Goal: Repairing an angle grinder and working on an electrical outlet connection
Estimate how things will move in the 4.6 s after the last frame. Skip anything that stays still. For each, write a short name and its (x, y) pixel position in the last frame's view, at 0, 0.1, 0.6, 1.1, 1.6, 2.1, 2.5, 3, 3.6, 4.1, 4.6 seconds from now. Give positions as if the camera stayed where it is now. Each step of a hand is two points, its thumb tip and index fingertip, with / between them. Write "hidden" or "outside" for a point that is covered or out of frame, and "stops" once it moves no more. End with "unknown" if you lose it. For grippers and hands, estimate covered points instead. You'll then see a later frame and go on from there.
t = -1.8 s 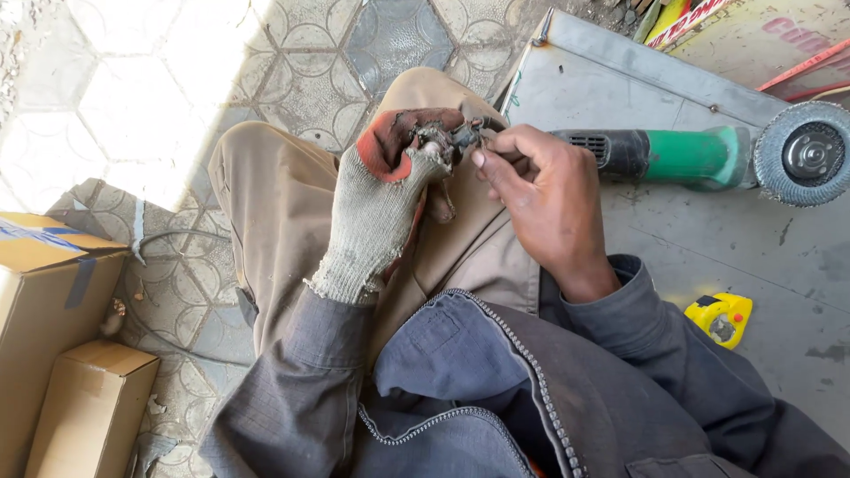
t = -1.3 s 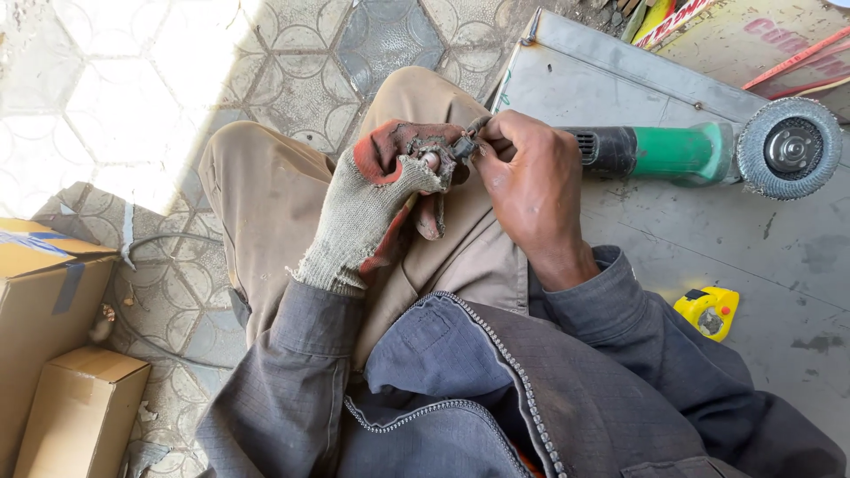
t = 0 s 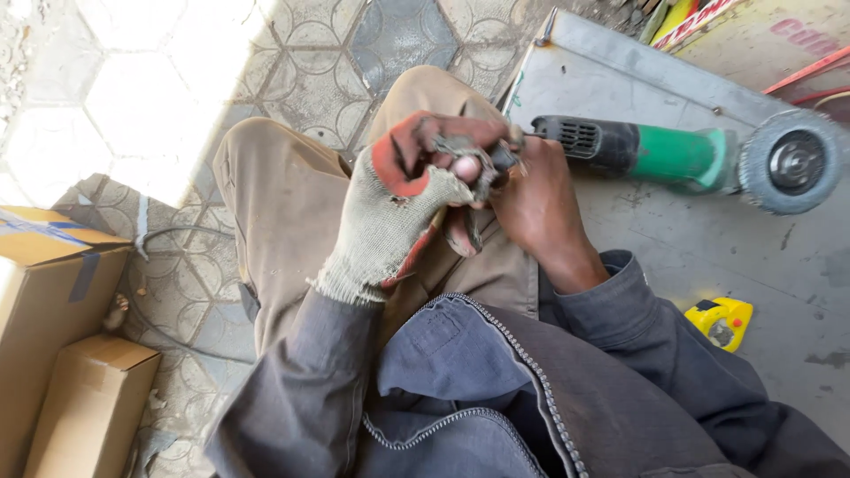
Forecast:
black power cord with taped splice: (499, 157) (464, 125) (468, 153) (490, 164) (491, 169) (477, 175) (479, 182) (482, 180) (482, 185) (492, 189) (464, 152)
left hand: (461, 165)/(470, 126) (441, 143)/(451, 111) (435, 175)/(451, 140) (442, 186)/(457, 145) (456, 192)/(459, 139) (444, 201)/(465, 158) (454, 214)/(459, 161) (451, 208)/(467, 166) (458, 217)/(461, 166) (456, 224)/(466, 170) (434, 167)/(433, 137)
right hand: (489, 177)/(482, 162) (478, 181)/(469, 166) (497, 140)/(485, 126) (516, 140)/(496, 153) (519, 168)/(493, 155) (504, 195)/(491, 167) (515, 159)/(500, 160) (506, 146)/(495, 154) (500, 151)/(483, 158) (480, 162)/(463, 165) (472, 136)/(456, 138)

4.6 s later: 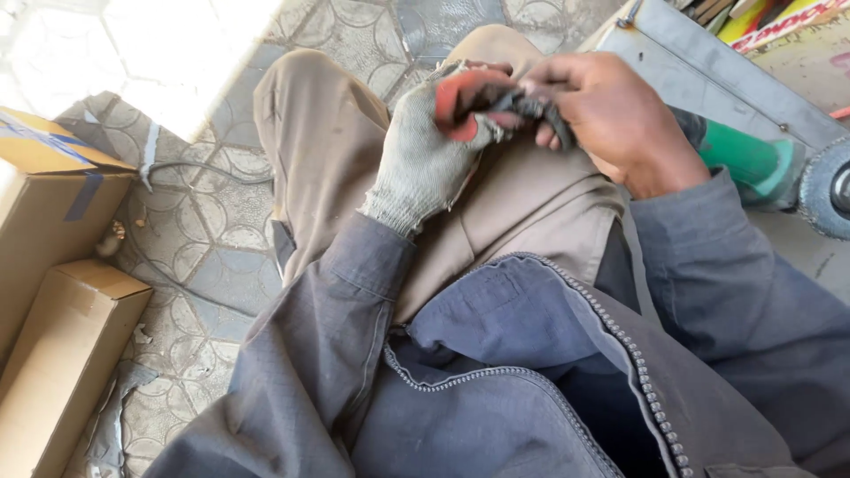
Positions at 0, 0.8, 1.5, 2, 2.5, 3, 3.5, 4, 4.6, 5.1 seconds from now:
black power cord with taped splice: (531, 106) (518, 107) (515, 99) (503, 100) (514, 96) (511, 85) (532, 114) (539, 115) (552, 142) (561, 173)
left hand: (501, 114)/(505, 82) (475, 118)/(478, 113) (486, 118)/(500, 98) (488, 119)/(514, 79) (480, 102)/(498, 106) (472, 96)/(485, 98) (496, 110)/(510, 108) (515, 135)/(527, 78) (521, 146)/(516, 67) (540, 177)/(551, 97)
right hand: (539, 92)/(519, 93) (521, 127)/(503, 84) (542, 100)/(519, 77) (517, 111)/(519, 93) (517, 113)/(517, 113) (549, 117)/(539, 101) (540, 123)/(531, 135) (598, 118)/(593, 97) (571, 105)/(550, 152) (570, 163)/(564, 181)

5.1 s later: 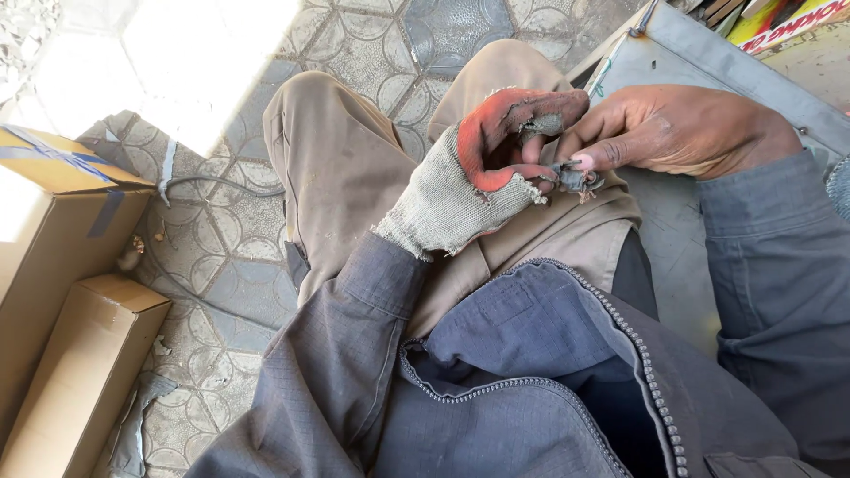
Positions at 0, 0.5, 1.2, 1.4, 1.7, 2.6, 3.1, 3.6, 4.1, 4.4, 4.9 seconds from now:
black power cord with taped splice: (574, 177) (572, 155) (554, 117) (550, 117) (549, 123) (545, 111) (559, 88) (561, 106) (572, 133) (567, 118) (572, 145)
left hand: (553, 181)/(564, 102) (551, 170)/(553, 98) (534, 131)/(549, 81) (525, 121)/(545, 84) (502, 106)/(526, 76) (495, 138)/(511, 60) (532, 148)/(535, 96) (505, 93)/(512, 100) (511, 151)/(558, 88) (515, 157)/(549, 101) (541, 183)/(555, 156)
right hand: (582, 166)/(576, 184) (585, 135)/(587, 132) (652, 121)/(688, 85) (672, 108)/(679, 98) (673, 97)/(667, 123) (560, 142)/(568, 74) (587, 87)/(582, 79) (595, 77)/(571, 116) (584, 96)/(563, 147) (586, 133)/(580, 97) (590, 132)/(599, 92)

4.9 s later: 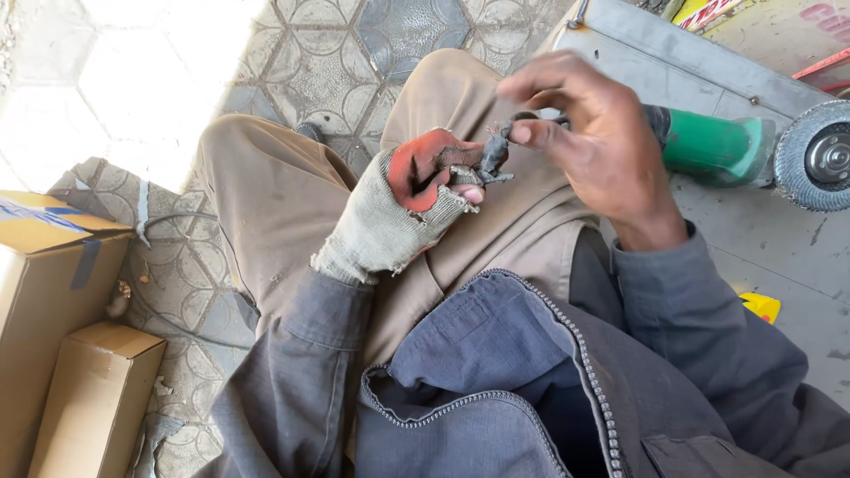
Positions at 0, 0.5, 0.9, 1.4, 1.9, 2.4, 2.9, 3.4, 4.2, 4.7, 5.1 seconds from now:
black power cord with taped splice: (495, 150) (530, 139) (575, 116) (628, 127) (605, 135) (585, 120) (592, 133) (596, 124) (566, 124) (530, 104) (521, 90)
left hand: (473, 192)/(482, 163) (491, 179)/(519, 130) (544, 166)/(563, 122) (586, 170)/(608, 96) (566, 177)/(570, 140) (574, 153)/(582, 99) (567, 165)/(580, 118) (573, 162)/(581, 103) (541, 134)/(555, 117) (532, 152)/(497, 69) (488, 136)/(494, 59)
right hand: (510, 136)/(513, 95) (548, 166)/(550, 141) (579, 140)/(581, 115) (647, 148)/(638, 135) (625, 154)/(621, 120) (607, 154)/(593, 142) (607, 154)/(607, 149) (625, 147)/(608, 135) (595, 137)/(627, 82) (552, 77)/(531, 90) (541, 70)/(536, 80)

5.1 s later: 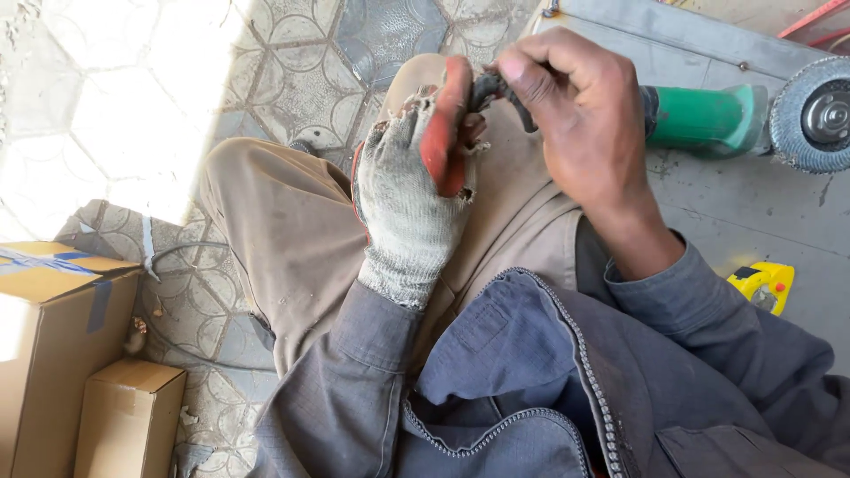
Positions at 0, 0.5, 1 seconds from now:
black power cord with taped splice: (489, 88) (490, 97) (521, 117)
left hand: (463, 137)/(457, 60) (461, 125)/(466, 92) (494, 135)/(501, 117)
right hand: (505, 66)/(502, 76) (516, 82)/(509, 87) (543, 62)/(533, 74)

